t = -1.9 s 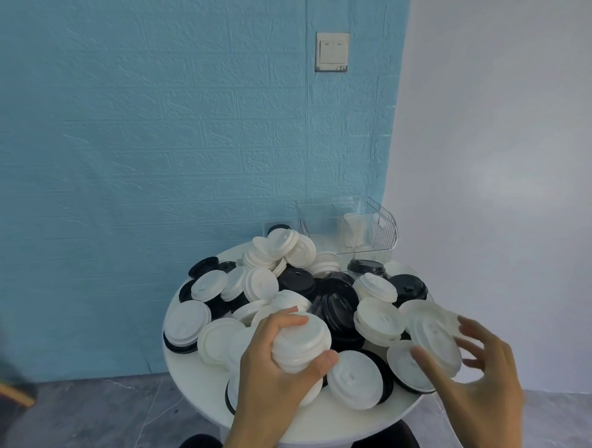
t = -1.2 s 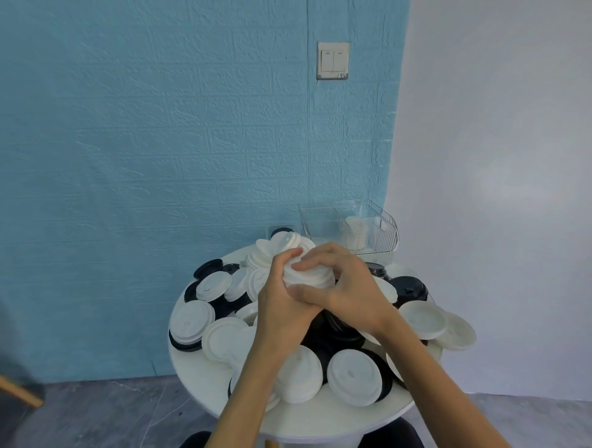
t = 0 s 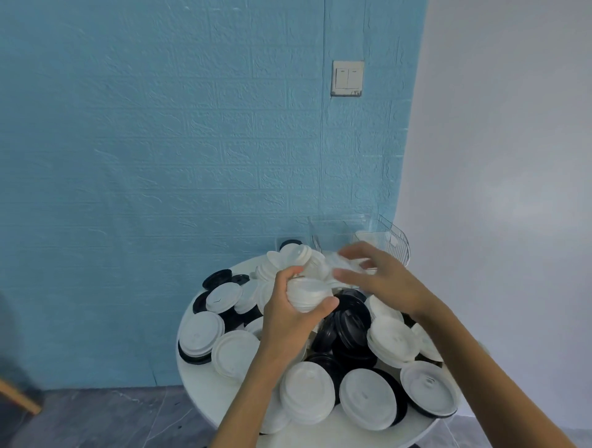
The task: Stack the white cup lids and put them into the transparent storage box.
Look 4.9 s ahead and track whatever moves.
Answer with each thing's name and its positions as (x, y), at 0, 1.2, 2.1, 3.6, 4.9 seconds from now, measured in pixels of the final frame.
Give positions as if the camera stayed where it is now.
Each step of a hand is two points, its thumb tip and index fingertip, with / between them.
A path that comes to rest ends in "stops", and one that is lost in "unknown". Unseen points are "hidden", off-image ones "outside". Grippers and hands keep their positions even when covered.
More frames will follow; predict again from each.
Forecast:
white cup lid: (394, 338) (388, 340) (351, 267) hidden hidden
white cup lid: (383, 309) (383, 309) hidden (384, 307) (334, 244)
left hand: (340, 299)/(307, 267) (335, 307)/(306, 284) (341, 308)/(311, 282) (341, 294)/(311, 271) (342, 296)/(312, 261)
right hand: (332, 272)/(336, 255) (379, 365)/(370, 307) (336, 280)/(343, 240) (370, 307)/(371, 281) (326, 232)/(321, 220)

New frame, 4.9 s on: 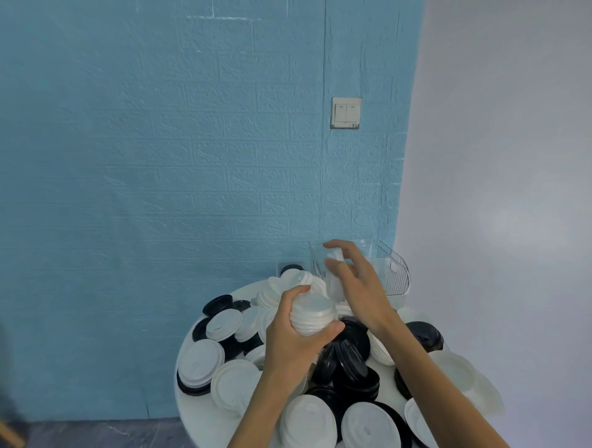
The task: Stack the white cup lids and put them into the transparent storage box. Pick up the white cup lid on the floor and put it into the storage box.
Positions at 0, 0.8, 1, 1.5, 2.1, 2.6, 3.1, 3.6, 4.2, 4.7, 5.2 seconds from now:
stack of white cup lids: (312, 314) (305, 303) (307, 308) (319, 303) (365, 301) (378, 270) (366, 232) (369, 255) (364, 262) (365, 256) (365, 256)
white cup lid: (335, 273) (306, 285) hidden hidden hidden hidden hidden hidden hidden hidden hidden
left hand: (343, 325)/(313, 289) (341, 319)/(301, 269) (341, 320)/(309, 284) (348, 319)/(316, 290) (390, 331)/(372, 279) (392, 297)/(389, 257) (378, 243)/(362, 225) (373, 267)/(360, 248) (368, 257)/(355, 257) (397, 222)/(387, 219) (569, 244)/(550, 238)
right hand: (327, 261)/(321, 249) (308, 288)/(299, 282) (309, 296)/(296, 286) (308, 295)/(306, 272) (348, 308)/(361, 259) (363, 270)/(371, 252) (370, 228)/(370, 229) (367, 247)/(370, 253) (363, 252)/(372, 250) (402, 213)/(403, 219) outside

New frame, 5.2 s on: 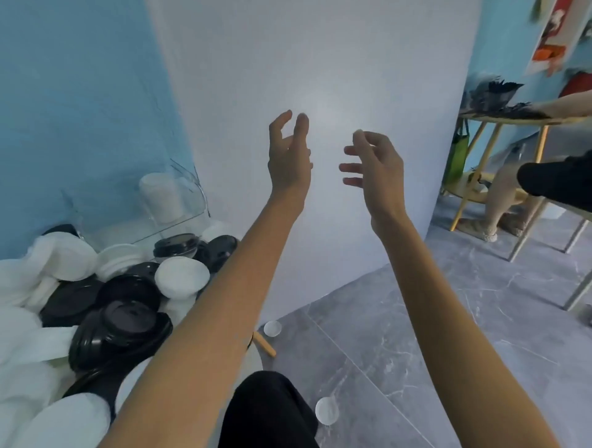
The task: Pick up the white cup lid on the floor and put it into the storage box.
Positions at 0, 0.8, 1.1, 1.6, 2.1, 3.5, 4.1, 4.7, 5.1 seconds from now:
white cup lid: (327, 410) (327, 410) (327, 410) (327, 410) (327, 410) (318, 397) (304, 389) (298, 389) (313, 383)
white cup lid: hidden (303, 417) (303, 417) (303, 417) (303, 417) (303, 417) (310, 405) (317, 393) (321, 362)
left hand: (301, 116)/(293, 114) (340, 261)/(334, 255) (330, 288)/(326, 284) (331, 316)/(325, 314) (324, 341)/(318, 339) (320, 397)/(311, 377) (320, 395)/(296, 378) (314, 393)/(289, 377) (327, 383)/(303, 368)
right hand: (360, 131)/(355, 136) (382, 268)/(380, 264) (363, 293)/(363, 288) (353, 320)/(352, 315) (341, 342)/(342, 339) (319, 378)/(308, 395) (308, 393)/(305, 398) (308, 398)/(315, 394) (326, 367)/(321, 360)

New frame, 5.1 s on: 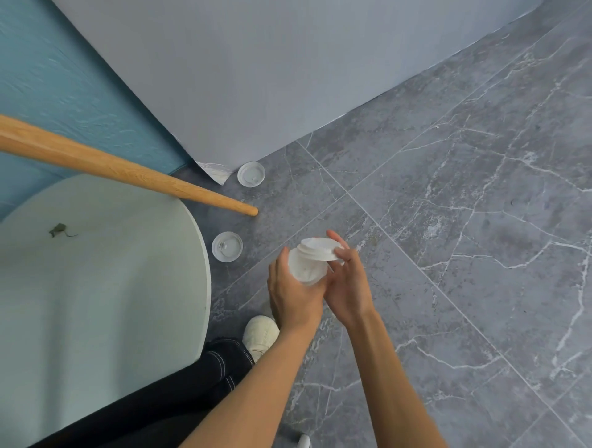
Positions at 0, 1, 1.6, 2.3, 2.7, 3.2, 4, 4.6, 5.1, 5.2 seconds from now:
white cup lid: (306, 266) (342, 172) (305, 202) (356, 188) (355, 192) (319, 203) (332, 239) (338, 205) (344, 195) (343, 194)
white cup lid: hidden hidden hidden hidden hidden hidden (269, 264) (335, 195) hidden hidden
left hand: (331, 272)/(288, 246) (369, 198)/(331, 133) (349, 217)/(293, 161) (379, 232)/(276, 151) (261, 266)/(239, 264) (222, 281)/(200, 284) (268, 281)/(271, 271) (303, 201)/(309, 187) (294, 192)/(295, 184) (272, 206)/(272, 199)
right hand: (331, 250)/(322, 234) (340, 196)/(324, 152) (303, 194)/(292, 176) (354, 180)/(345, 157) (354, 185)/(347, 159) (317, 197)/(309, 175) (331, 236)/(326, 218) (356, 175)/(337, 174) (345, 189)/(344, 170) (344, 188)/(342, 173)

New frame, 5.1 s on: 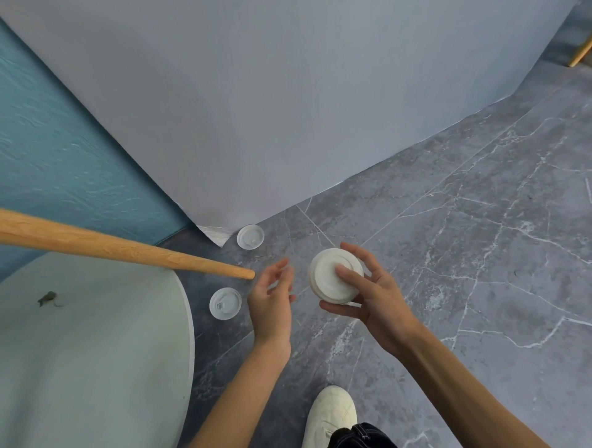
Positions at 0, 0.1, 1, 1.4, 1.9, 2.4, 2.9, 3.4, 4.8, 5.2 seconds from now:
white cup lid: (336, 275) (335, 274) (339, 283) (337, 265) (348, 279) (334, 281) (381, 282) hidden hidden hidden
white cup lid: (226, 303) (226, 303) (286, 276) (335, 261) hidden hidden hidden hidden hidden hidden
white cup lid: (251, 237) (251, 237) (251, 237) (251, 237) (251, 237) (259, 240) (342, 278) hidden hidden hidden
left hand: (287, 267)/(287, 260) (266, 277)/(266, 270) (292, 265)/(274, 261) (355, 282)/(321, 251) (269, 252)/(261, 237) (273, 252)/(271, 241) (324, 259)/(319, 243) unknown
right hand: (336, 270)/(336, 249) (335, 269)/(334, 251) (338, 277)/(340, 259) (345, 247)/(334, 245) (349, 268)/(346, 254) (336, 270)/(332, 257) (380, 265)/(377, 246) unknown

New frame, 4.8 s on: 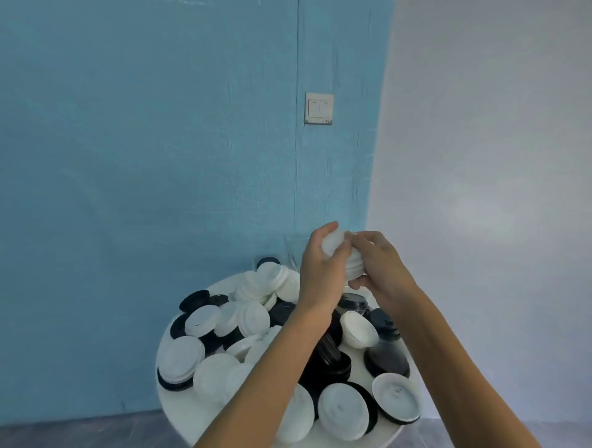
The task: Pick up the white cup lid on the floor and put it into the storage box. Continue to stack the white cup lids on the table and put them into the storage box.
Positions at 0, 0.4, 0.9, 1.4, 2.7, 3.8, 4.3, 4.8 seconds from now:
white cup lid: (343, 255) (296, 240) (319, 221) (336, 228) (330, 239) stops
white cup lid: (270, 275) (270, 275) (270, 275) (270, 275) (270, 275) (256, 268) (223, 285) (226, 288)
white cup lid: hidden hidden hidden hidden hidden hidden (257, 272) (246, 252)
left hand: (345, 238)/(339, 218) (299, 234)/(291, 213) (314, 216)/(310, 214) (333, 222)/(326, 224) (315, 216)/(316, 220) (270, 282)/(254, 242) (239, 290)/(226, 266) (243, 294)/(227, 264)
right hand: (347, 234)/(347, 241) (305, 235)/(299, 238) (326, 217)/(325, 219) (343, 221)/(344, 226) (329, 226)/(328, 227) (247, 282)/(251, 244) (244, 281)/(246, 256) (235, 267)/(243, 246)

